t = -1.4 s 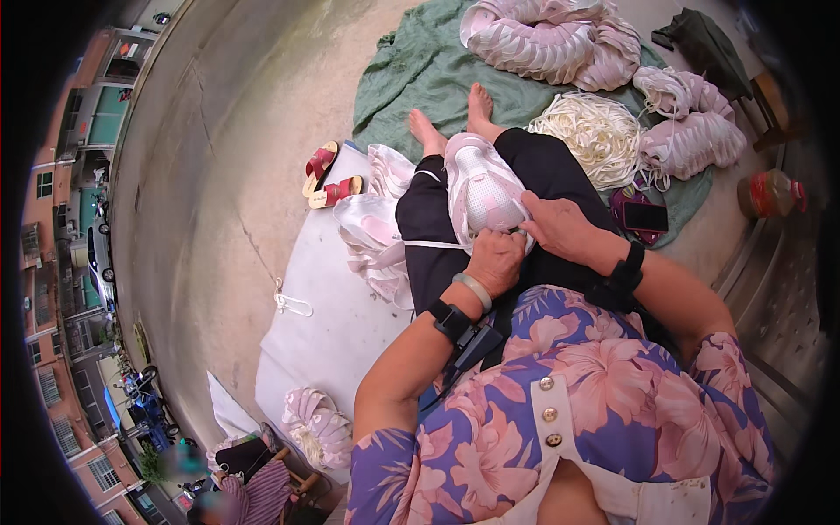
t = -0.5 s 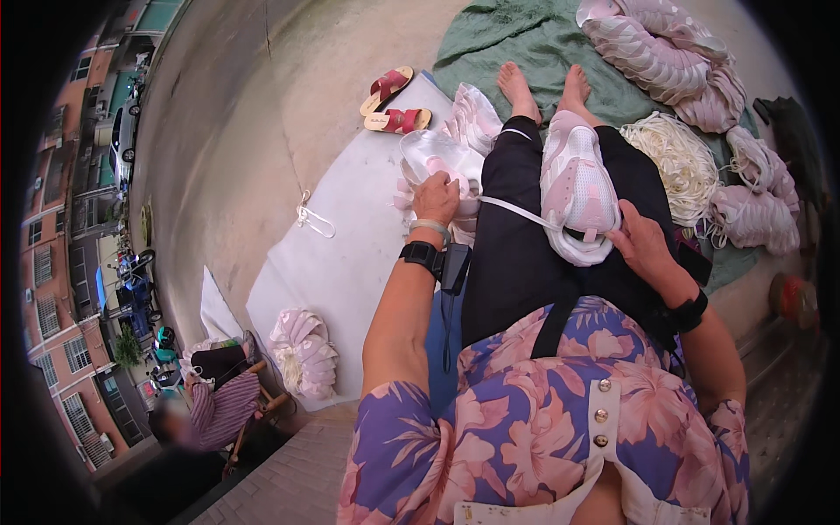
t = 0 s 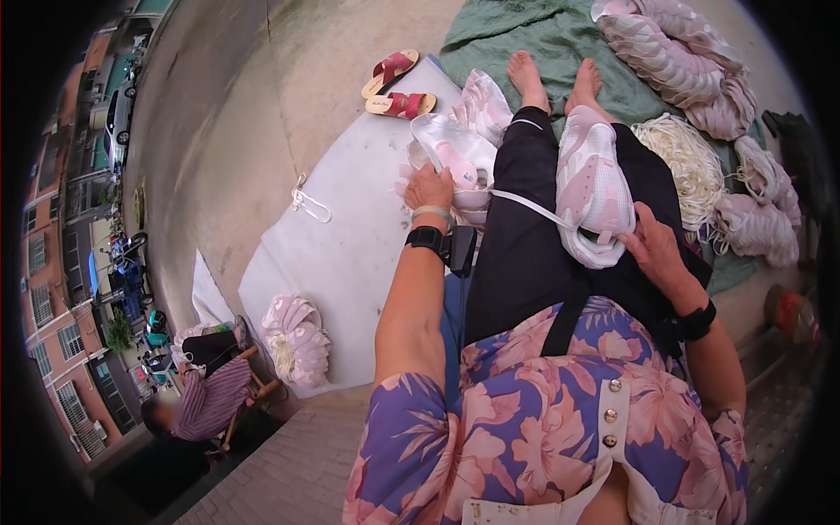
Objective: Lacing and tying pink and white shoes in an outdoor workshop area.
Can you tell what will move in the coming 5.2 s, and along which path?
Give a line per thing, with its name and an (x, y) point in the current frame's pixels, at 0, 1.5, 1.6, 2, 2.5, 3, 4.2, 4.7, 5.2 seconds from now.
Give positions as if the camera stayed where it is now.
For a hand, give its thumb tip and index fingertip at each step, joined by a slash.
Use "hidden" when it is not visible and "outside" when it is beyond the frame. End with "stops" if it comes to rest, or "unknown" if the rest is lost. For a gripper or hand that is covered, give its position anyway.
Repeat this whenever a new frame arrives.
pink and white shoe upper: (453, 155) (584, 236) (586, 235) (605, 202) hidden hidden hidden hidden hidden
pink and white shoe upper: hidden (425, 219) (426, 219) (516, 257) (590, 205) (602, 243) (594, 205) (589, 208) (596, 200)
white bundling cord: (522, 201) (514, 249) (520, 250) hidden hidden hidden (518, 247) stops
left hand: (448, 169)/(434, 174) (514, 225)/(517, 210) (518, 234)/(514, 221) (490, 152)/(481, 161) (533, 231)/(537, 210) (544, 260)/(546, 219) (564, 212)/(553, 180) (558, 232)/(548, 194) (539, 199)/(535, 199)
right hand: (624, 236)/(633, 213) (613, 247)/(591, 216) (614, 247)/(592, 216) (552, 312)/(547, 294) (634, 230)/(602, 191) (636, 280)/(615, 246) (617, 226)/(624, 212) (611, 238)/(620, 219) (659, 195)/(657, 192)

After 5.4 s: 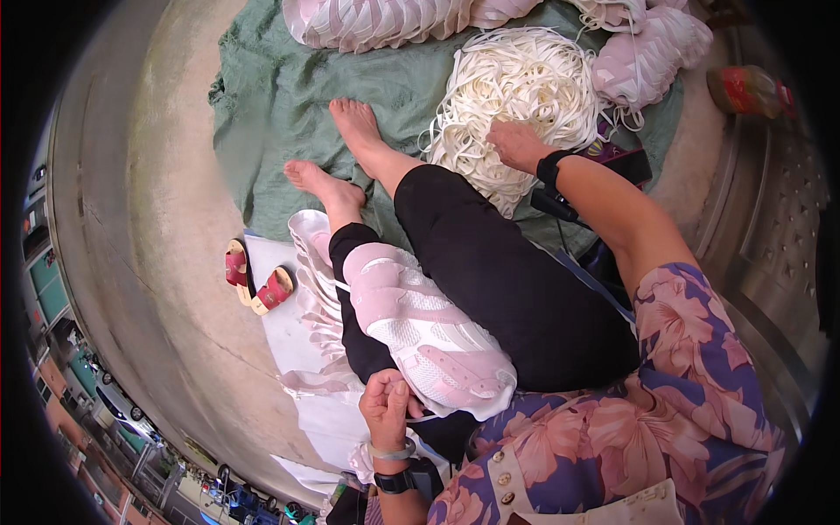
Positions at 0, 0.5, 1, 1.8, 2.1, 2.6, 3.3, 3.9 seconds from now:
white shoelace: hidden (490, 139) (571, 199) (541, 419) (529, 353) (461, 384) (479, 294) (453, 389)
left hand: (401, 383)/(401, 377) (406, 386)/(406, 380) (426, 404)/(420, 386) (534, 413)/(543, 391) (446, 423)/(447, 414) (456, 402)/(456, 391) (440, 375)/(439, 364) (456, 392)/(437, 395)
right hand: (502, 146)/(494, 142) (501, 157)/(492, 152) (579, 211)/(580, 211) (569, 432)/(561, 433) (688, 209)/(683, 207) (484, 384)/(457, 362) (539, 202)/(546, 196) (477, 391)/(477, 381)

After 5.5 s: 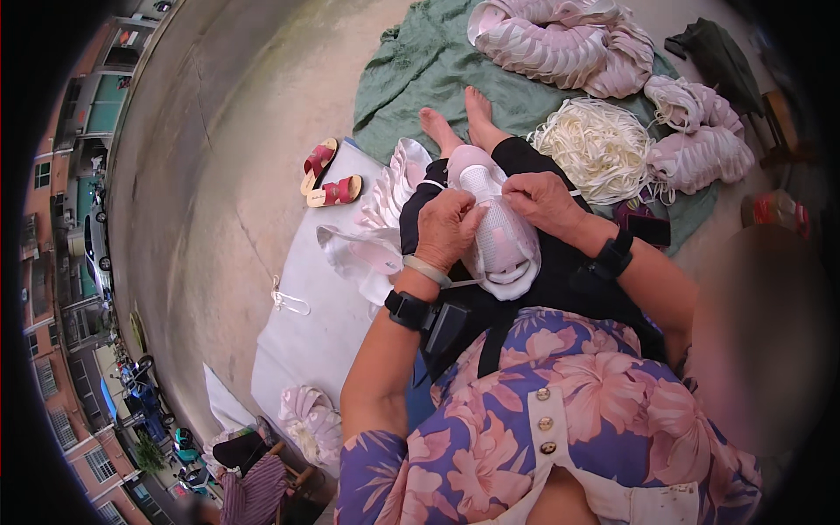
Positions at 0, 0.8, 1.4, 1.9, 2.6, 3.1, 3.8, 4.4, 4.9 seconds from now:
white shoelace: (488, 199) (489, 203) (487, 204) (485, 209) (483, 209) (483, 208) (473, 211) (481, 206) (487, 209)
left hand: (485, 209)/(472, 204) (484, 208)/(473, 205) (483, 211)/(473, 207) (482, 221)/(472, 209) (485, 219)/(474, 208) (476, 207)/(470, 209) (394, 253)/(386, 237) (293, 244)/(291, 239) (172, 296)/(170, 289)
right hand: (511, 197)/(511, 198) (508, 205)/(511, 203) (500, 206)/(502, 203) (503, 204)/(503, 200) (496, 206)/(498, 205) (491, 207)/(495, 206) (531, 202)/(516, 189) (618, 173)/(615, 164) (661, 82)/(661, 69)

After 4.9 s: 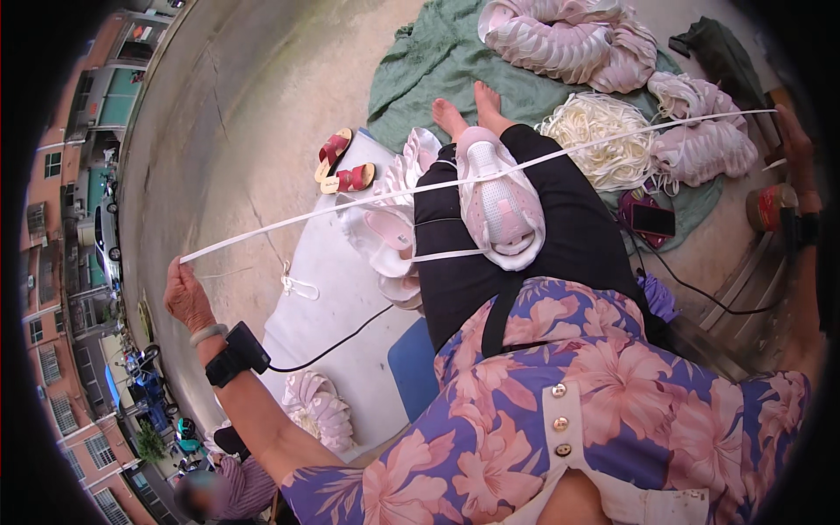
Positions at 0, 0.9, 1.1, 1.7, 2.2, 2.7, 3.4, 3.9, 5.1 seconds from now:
white shoelace: (488, 176) (494, 171) (487, 177) (463, 183) (469, 186) (471, 181) (495, 169) (496, 167) (497, 175)
left hand: (184, 260)/(182, 254) (207, 285)/(213, 281) (241, 284)/(248, 284) (184, 293)/(188, 288) (216, 267)/(216, 268) (173, 250)/(171, 261) (129, 276)/(131, 280) (118, 250)/(126, 251) (438, 211)/(439, 229)

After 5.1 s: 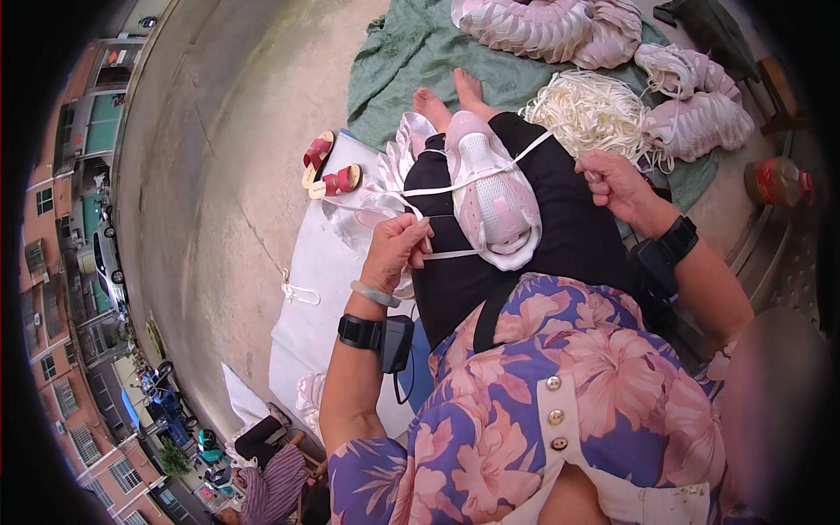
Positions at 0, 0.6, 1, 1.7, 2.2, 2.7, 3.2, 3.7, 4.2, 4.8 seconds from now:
white shoelace: (482, 175) (482, 174) (483, 176) (480, 175) (473, 179) (470, 177) (463, 178) (463, 177) (455, 172) (454, 170)
left hand: (423, 219)/(426, 237) (468, 188)/(462, 195) (461, 193)/(463, 206) (455, 194)/(460, 200) (451, 193)/(454, 192) (450, 186)/(449, 189) (455, 179)/(448, 187) (460, 189)/(442, 187) (470, 208)/(457, 182) (464, 203)/(455, 193)
right hand: (584, 161)/(587, 170) (510, 156)/(510, 160) (512, 164)/(511, 166) (509, 169)/(509, 167) (499, 170)/(501, 171) (502, 191)/(498, 176) (492, 204)/(478, 187) (494, 204)/(480, 187) (492, 204)/(477, 188) (475, 198)/(473, 185)

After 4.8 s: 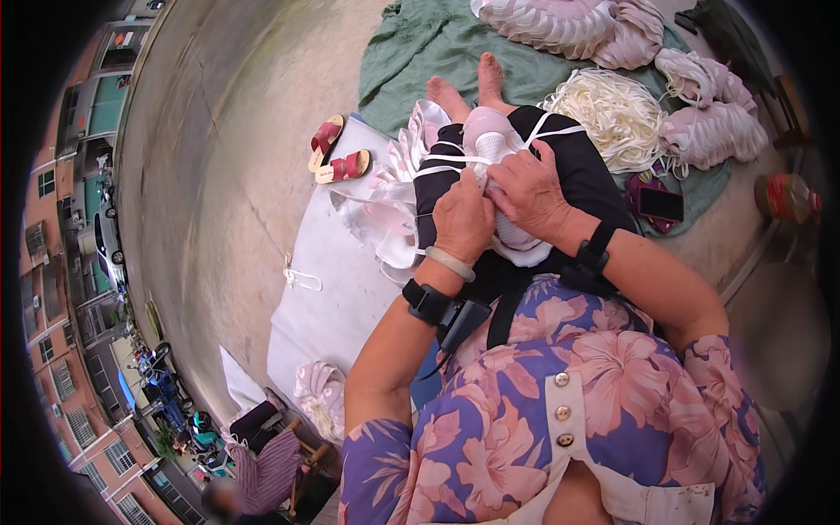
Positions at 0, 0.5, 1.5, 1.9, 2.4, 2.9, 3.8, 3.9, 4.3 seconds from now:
white shoelace: (475, 160) (461, 165) (477, 164) (475, 166) (470, 159) (509, 188) (491, 180) stops
left hand: (483, 194)/(475, 183) (482, 189)/(472, 176) (483, 198)/(478, 192) (482, 196)/(484, 183) (484, 188)/(482, 183) (473, 195)/(474, 172) (443, 168)/(442, 162) (447, 170)/(446, 167) (437, 175)/(452, 171)
right hand: (495, 190)/(495, 176) (488, 189)/(483, 181) (491, 196)/(497, 185) (490, 193)/(493, 182) (488, 188)/(490, 189) (613, 224)/(624, 228) (547, 199)/(535, 183) (545, 200)/(533, 185) (545, 216)/(545, 212)

